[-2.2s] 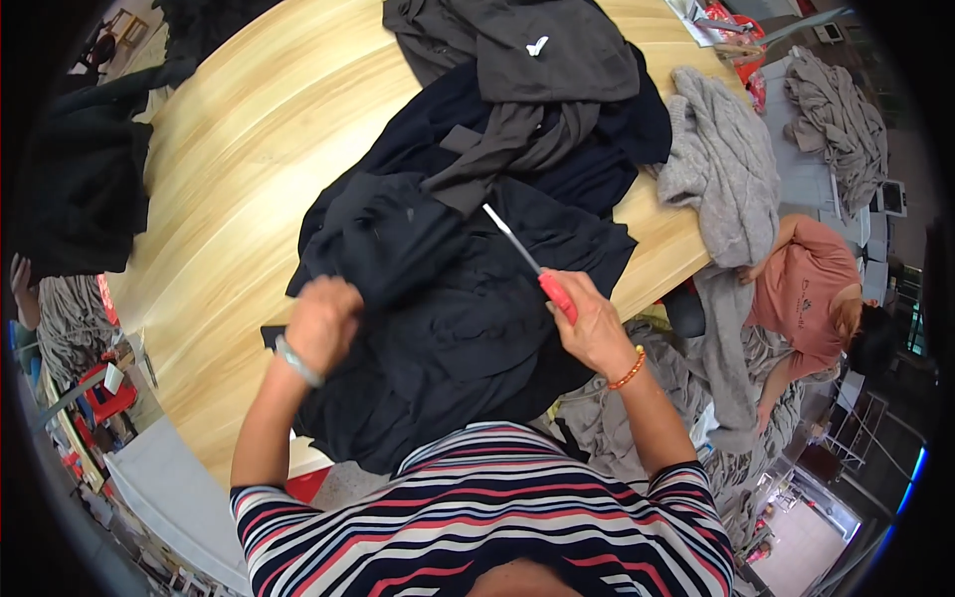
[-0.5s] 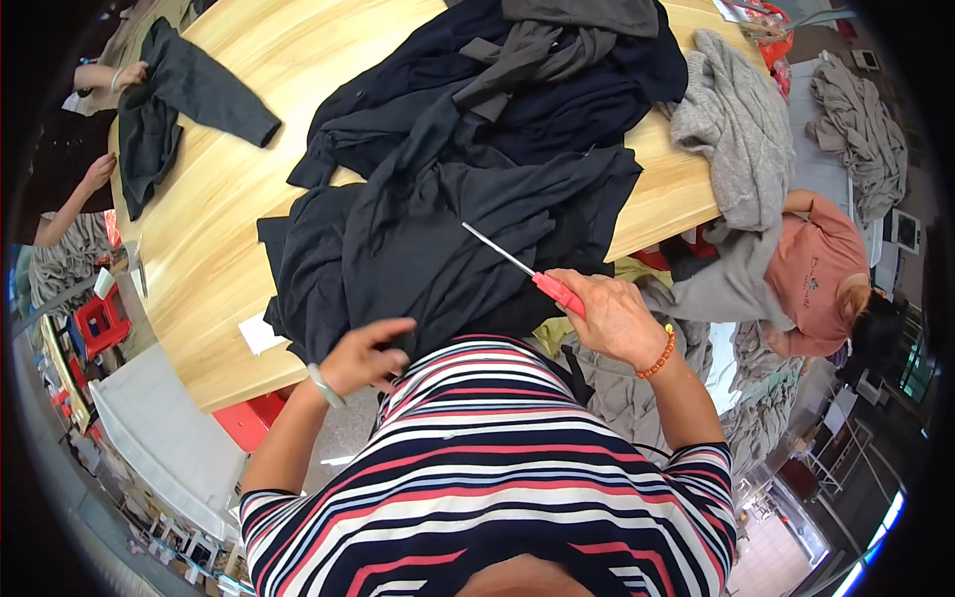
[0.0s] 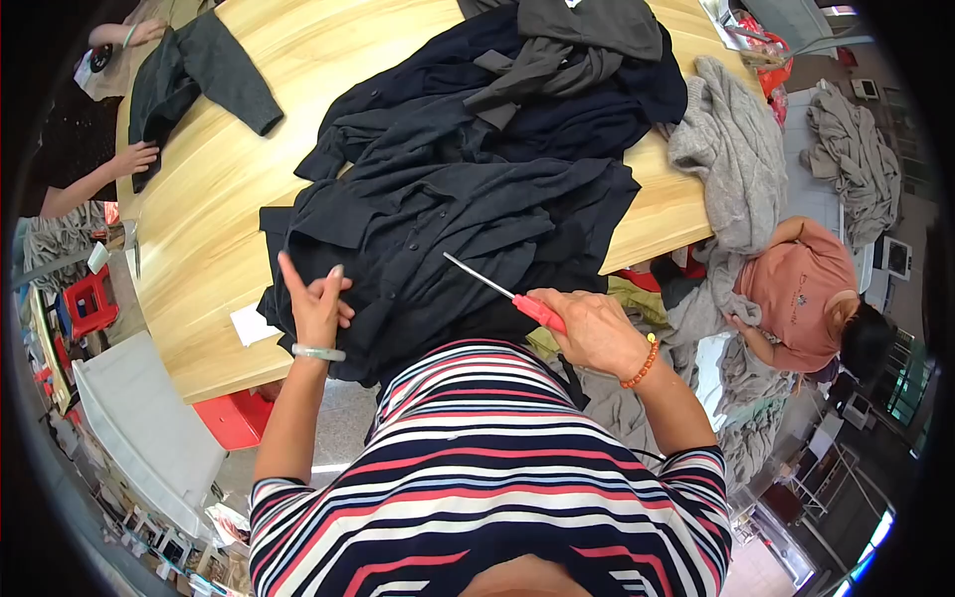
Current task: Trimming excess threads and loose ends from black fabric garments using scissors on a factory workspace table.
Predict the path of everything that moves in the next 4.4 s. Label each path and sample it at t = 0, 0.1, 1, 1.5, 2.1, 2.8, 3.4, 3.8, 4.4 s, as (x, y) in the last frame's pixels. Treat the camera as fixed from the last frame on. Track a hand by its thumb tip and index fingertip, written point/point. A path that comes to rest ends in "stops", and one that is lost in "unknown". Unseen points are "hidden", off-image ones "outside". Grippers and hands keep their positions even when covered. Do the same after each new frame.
red-handled tool with long metal tip: (515, 298) (514, 299) (522, 303) (506, 295) (521, 241) (503, 241) (467, 241) (478, 238) (454, 237)
charcoal buttoned cardigan: (440, 246) (439, 245) (449, 234) (449, 232) (450, 226) (444, 229) stops
left hand: (342, 273)/(290, 261) (328, 285)/(284, 283) (454, 231)/(449, 229) (426, 220)/(434, 220) (433, 186)/(437, 195) (383, 192)/(399, 189) (392, 197)/(403, 199) (351, 191)/(372, 193) (362, 195)/(365, 192)
right hand: (553, 324)/(539, 294) (553, 324)/(538, 293) (560, 323)/(554, 301) (548, 317)/(530, 292) (552, 272)/(547, 249) (534, 265)/(527, 246) (505, 258)/(511, 247) (512, 264)/(507, 244) (494, 265)/(495, 249)

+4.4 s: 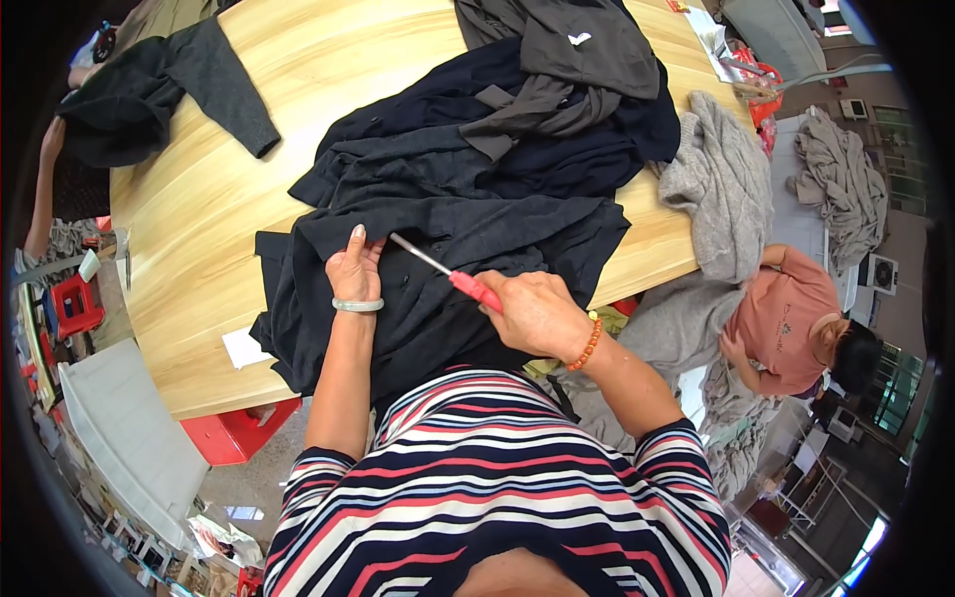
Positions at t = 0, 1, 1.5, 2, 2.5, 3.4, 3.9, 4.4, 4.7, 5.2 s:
red-handled tool with long metal tip: (452, 276) (467, 260) (503, 211) (452, 319) (462, 318) (435, 173) (400, 190) (432, 166) (478, 124) (514, 166)
charcoal buttoned cardigan: (442, 261) (447, 258) (428, 298) (391, 295) (406, 293) (425, 265) stops
navy cardigan: (415, 107) (415, 107) (415, 107) (415, 107) (415, 107) (415, 107) (430, 121) (420, 118) (432, 104) (443, 128)
left hand: (359, 226)/(363, 223) (394, 216)/(393, 218) (303, 406)/(323, 340) (257, 348)/(254, 355) (362, 249)/(343, 253) (410, 179)/(407, 137) (344, 164)/(329, 150) (356, 168)/(338, 141) (406, 172)/(410, 145) (441, 170)/(430, 159)
right hand: (490, 306)/(491, 290) (503, 286)/(509, 276) (522, 246)/(514, 214) (500, 327)/(476, 305) (504, 330)/(477, 299) (473, 208)/(472, 198) (439, 215)/(440, 211) (452, 200)/(452, 180) (488, 159)/(491, 136) (520, 201)/(522, 182)

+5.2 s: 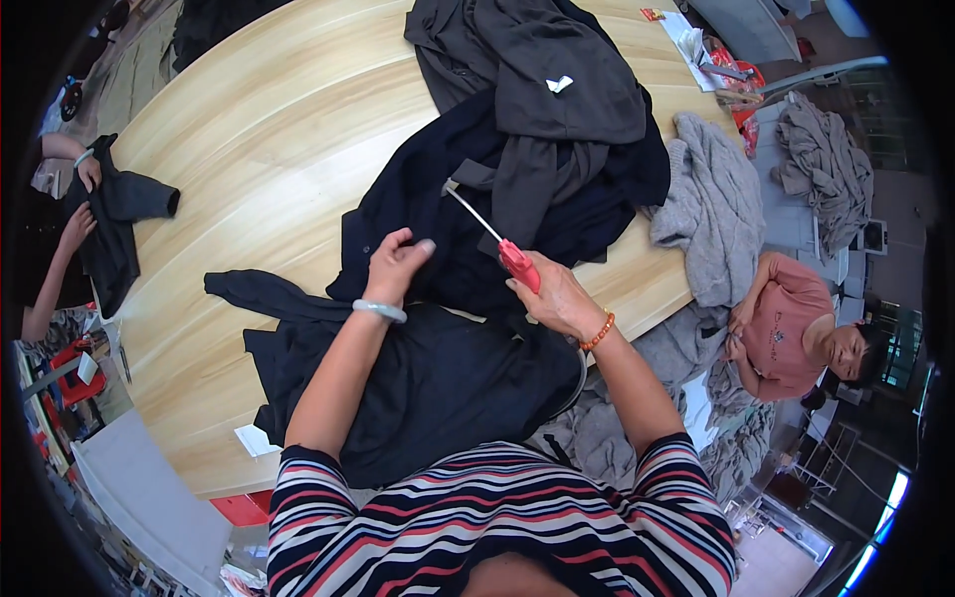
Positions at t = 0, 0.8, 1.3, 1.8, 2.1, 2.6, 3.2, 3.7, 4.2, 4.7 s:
red-handled tool with long metal tip: (503, 243) (503, 290) (508, 288) (467, 313) (474, 280) (433, 281) (416, 312) (395, 326) (226, 220) (371, 97)
charcoal buttoned cardigan: (425, 385) (425, 385) (425, 385) (425, 385) (425, 385) (425, 385) (426, 412) (387, 409) (193, 331) (197, 164)
navy cardigan: (425, 231) (424, 232) (432, 234) (425, 238) (430, 237) (367, 340) (387, 314) (338, 303) (213, 168) (302, 117)
left hand: (427, 249)/(413, 233) (424, 251)/(405, 220) (397, 212)/(396, 213) (378, 218)/(382, 211) (371, 235)/(377, 231) (275, 439)/(278, 445) (376, 447)/(359, 445) (335, 404)/(347, 384) (141, 334)/(161, 291) (290, 255)/(271, 205)
right hand: (513, 282)/(513, 259) (525, 322)/(519, 295) (530, 325)/(527, 299) (505, 334)/(504, 316) (498, 312)/(495, 287) (471, 306)/(458, 286) (441, 349)/(430, 308) (404, 363)/(397, 329) (234, 280)/(236, 228) (368, 135)/(380, 117)

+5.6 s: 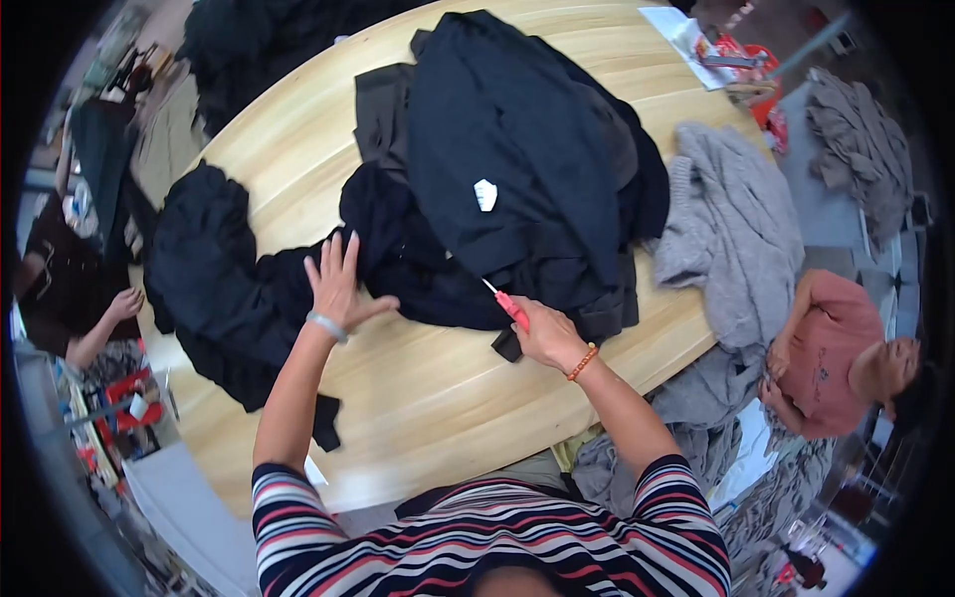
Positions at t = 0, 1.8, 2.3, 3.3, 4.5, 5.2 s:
red-handled tool with long metal tip: (503, 298) (394, 307) (612, 127) (534, 260) (750, 293) (540, 425)
charcoal buttoned cardigan: (212, 276) (199, 257) (171, 309) stops
navy cardigan: (380, 254) (275, 351) (234, 263) stops
charcoal buttoned cardigan: (515, 164) (458, 170) (458, 178) (393, 424) (457, 396) (518, 373)
gray-brown cardigan: (597, 306) (597, 306) (597, 306) (426, 326) (373, 425) (373, 425)
navy cardigan: (646, 187) (646, 187) (646, 187) (353, 273) (387, 228) (387, 228)
left hand: (369, 298)/(347, 235) (219, 354)/(210, 342) (441, 271)/(394, 231) (465, 427)/(459, 405) (354, 444)/(337, 432) (479, 372)/(477, 340)
right hand: (516, 326)/(510, 298) (421, 328)/(408, 305) (600, 166)/(604, 149) (536, 304)/(557, 303) (663, 327)/(663, 297) (550, 460)/(556, 448)

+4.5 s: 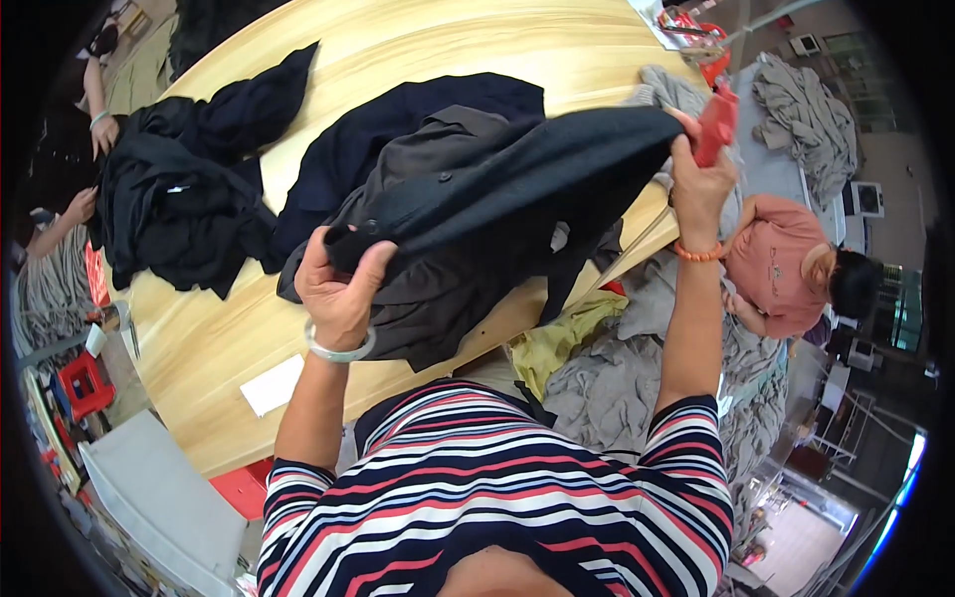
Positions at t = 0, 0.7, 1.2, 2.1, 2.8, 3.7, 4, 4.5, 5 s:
red-handled tool with long metal tip: (719, 107) (554, 274) (524, 300) (535, 333) (523, 332) (494, 349) (500, 336) (555, 300) (512, 271)
charcoal buttoned cardigan: (515, 187) (521, 204) (496, 188) (513, 194) (503, 199) (498, 207) (502, 204) (501, 232) (453, 336)
left hand: (402, 249)/(381, 239) (490, 230)/(490, 197) (492, 223)/(500, 200) (494, 230)/(487, 224) (475, 224)/(474, 222) (441, 232)/(456, 233) (446, 252)/(458, 253) (455, 339)/(451, 344) (351, 355)/(332, 350)
right hand: (667, 134)/(663, 118) (565, 313)/(570, 300) (535, 342)/(539, 333) (552, 370)/(559, 356) (542, 374)/(549, 359) (528, 379)/(536, 370) (528, 370)/(534, 357) (567, 335)/(573, 324) (517, 311)/(525, 291)

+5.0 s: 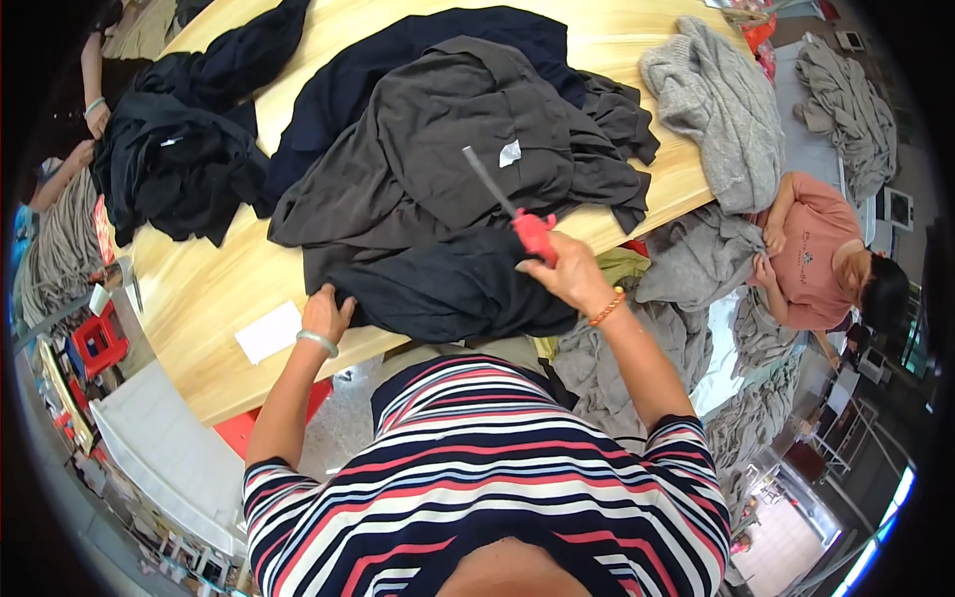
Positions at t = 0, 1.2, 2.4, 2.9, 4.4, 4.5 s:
red-handled tool with long metal tip: (522, 221) (620, 16) (448, 142) (504, 195) (544, 279) (546, 275)
charcoal buttoned cardigan: (455, 287) (447, 131) (363, 256) (430, 245) (448, 221) (448, 223)
left hand: (350, 300)/(332, 296) (223, 124)/(225, 101) (261, 349)/(274, 312) (415, 305)/(406, 299) (428, 227)/(427, 224) (435, 229)/(434, 227)
right hand: (525, 265)/(536, 244) (586, 85)/(589, 72) (452, 211)/(450, 178) (505, 226)/(518, 223) (580, 292)/(578, 282) (581, 285)/(583, 276)

